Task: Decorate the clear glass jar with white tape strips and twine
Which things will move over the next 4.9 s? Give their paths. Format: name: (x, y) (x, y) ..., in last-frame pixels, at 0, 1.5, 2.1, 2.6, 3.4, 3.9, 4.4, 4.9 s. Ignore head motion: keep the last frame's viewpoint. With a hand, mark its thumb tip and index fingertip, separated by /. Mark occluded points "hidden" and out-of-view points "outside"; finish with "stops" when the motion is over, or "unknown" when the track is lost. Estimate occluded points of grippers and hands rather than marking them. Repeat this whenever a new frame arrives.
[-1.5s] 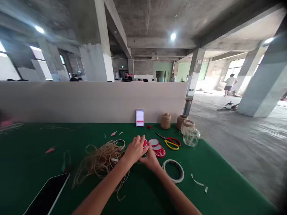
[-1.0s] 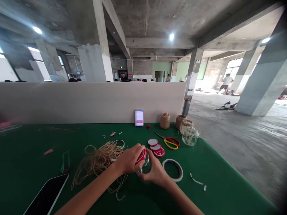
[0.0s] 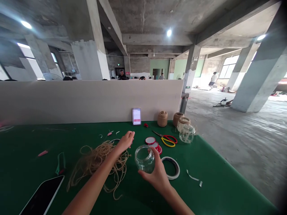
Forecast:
clear glass jar: (145, 159) (177, 146) (174, 147) (172, 146) (168, 125) (170, 124) (168, 126) (168, 126)
clear glass jar: (187, 134) (187, 134) (187, 134) (187, 134) (188, 133) (193, 131) (166, 146) (143, 158)
stack of red and white lids: (155, 147) (160, 145) (142, 129) (140, 130) stops
left hand: (134, 132)/(135, 137) (162, 157)/(163, 146) (146, 133)/(146, 130) (174, 154)/(168, 132) (174, 125)/(165, 117) (172, 126)/(168, 119) (170, 154)/(163, 135) (143, 166)/(140, 146)
right hand: (142, 170)/(151, 148) (175, 147)/(184, 138) (171, 149)/(180, 138) (169, 148)/(178, 138) (185, 130)/(201, 124) (189, 129)/(205, 123) (165, 149)/(172, 130) (146, 155)/(147, 142)

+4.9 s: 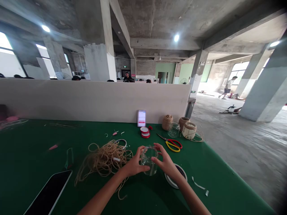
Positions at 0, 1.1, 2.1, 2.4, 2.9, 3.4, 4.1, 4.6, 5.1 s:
clear glass jar: (149, 160) (147, 160) (148, 160) (148, 160) (149, 160) (149, 160) (151, 163) (153, 160) (160, 153)
left hand: (149, 168)/(146, 147) (142, 152)/(144, 150) (139, 157)/(141, 159) (139, 158)/(140, 159) (142, 157)/(143, 158) (140, 156)/(140, 159) (140, 156)/(139, 158) (137, 153)/(137, 156) (133, 152)/(133, 152)
right hand: (152, 157)/(154, 145) (152, 160)/(152, 147) (150, 162)/(152, 150) (151, 161)/(153, 150) (152, 161)/(153, 150) (151, 161)/(154, 151) (150, 164)/(152, 150) (157, 159)/(159, 146) (170, 150)/(169, 142)

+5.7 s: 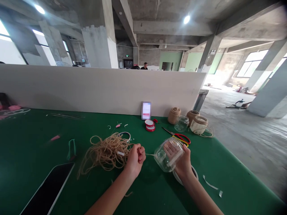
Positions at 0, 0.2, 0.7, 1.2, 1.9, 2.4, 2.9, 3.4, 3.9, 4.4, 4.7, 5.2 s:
clear glass jar: (169, 155) (169, 156) (167, 162) (171, 156) (169, 155) (168, 156) (166, 161) (165, 163) (165, 163) (164, 163) (166, 157) (166, 157)
thin strip of tape: (149, 155) (153, 158) (153, 170) (155, 158) hidden hidden (149, 151) (151, 158) (151, 155) (144, 142) hidden hidden
left hand: (142, 145)/(139, 150) (148, 148)/(145, 152) (151, 166)/(150, 163) (150, 156)/(153, 158) (155, 160)/(155, 163) (154, 161)/(152, 164) (146, 148)/(146, 153) (150, 160)/(153, 154) (151, 155)/(152, 157) (145, 147)/(145, 150) (156, 165)/(158, 162) (155, 162)/(157, 163)
right hand: (183, 143)/(171, 141) (181, 144)/(170, 141) (176, 145)/(164, 146) (179, 143)/(171, 143) (180, 143)/(172, 141) (179, 144)/(170, 142) (177, 146)/(167, 143) (175, 147)/(166, 144) (173, 148)/(165, 145) (173, 148)/(165, 145) (175, 145)/(169, 142) (173, 146)/(170, 143)

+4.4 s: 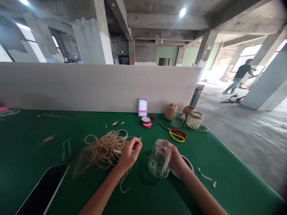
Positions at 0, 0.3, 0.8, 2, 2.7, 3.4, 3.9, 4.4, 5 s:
clear glass jar: (161, 159) (162, 153) (162, 153) (162, 152) (161, 153) (162, 152) (162, 152) (163, 151) (165, 149)
left hand: (141, 144)/(141, 147) (153, 161)/(154, 158) (152, 158)/(153, 159) (151, 157)/(152, 159) (149, 158)/(150, 160) (151, 156)/(153, 149) (151, 155)/(153, 158) (151, 155)/(152, 158) (151, 156)/(151, 161)
right hand: (169, 143)/(161, 141) (171, 140)/(165, 138) (169, 142)/(166, 138) (168, 141)/(166, 138) (165, 143)/(165, 138) (168, 141)/(166, 138) (168, 140)/(166, 138) (171, 139)/(166, 139) (174, 137)/(168, 138)

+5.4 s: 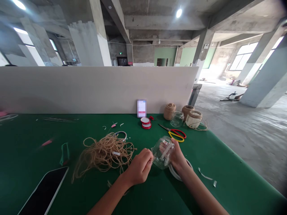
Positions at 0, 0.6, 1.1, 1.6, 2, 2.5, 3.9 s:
clear glass jar: (163, 152) (166, 149) (162, 152) (161, 157) (160, 158) (158, 156) (161, 156)
left hand: (151, 161)/(151, 166) (150, 160)/(151, 165) (147, 162)/(146, 164) (148, 155)/(148, 154) (144, 152)/(145, 156) (139, 148)/(139, 145) (150, 189)/(145, 187)
right hand: (171, 138)/(165, 142) (175, 137)/(169, 140) (170, 139)/(165, 140) (170, 141)/(162, 139) (169, 143)/(162, 140) (158, 154)/(159, 140) (148, 204)/(152, 196)

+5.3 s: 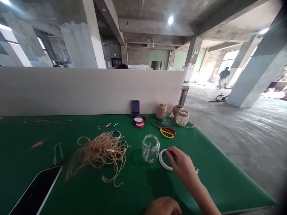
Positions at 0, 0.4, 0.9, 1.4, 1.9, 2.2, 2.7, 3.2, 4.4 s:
clear glass jar: (151, 149) (151, 149) (150, 147) (140, 157) (138, 157) (143, 147) (144, 144) (150, 142) (150, 141)
right hand: (168, 153)/(167, 155) (161, 142)/(158, 140) (158, 144)/(157, 146) (152, 143)/(149, 140) (146, 143)/(144, 144) (147, 140)/(145, 142) (151, 141)/(149, 142) (158, 133)/(158, 135) (156, 133)/(156, 135)

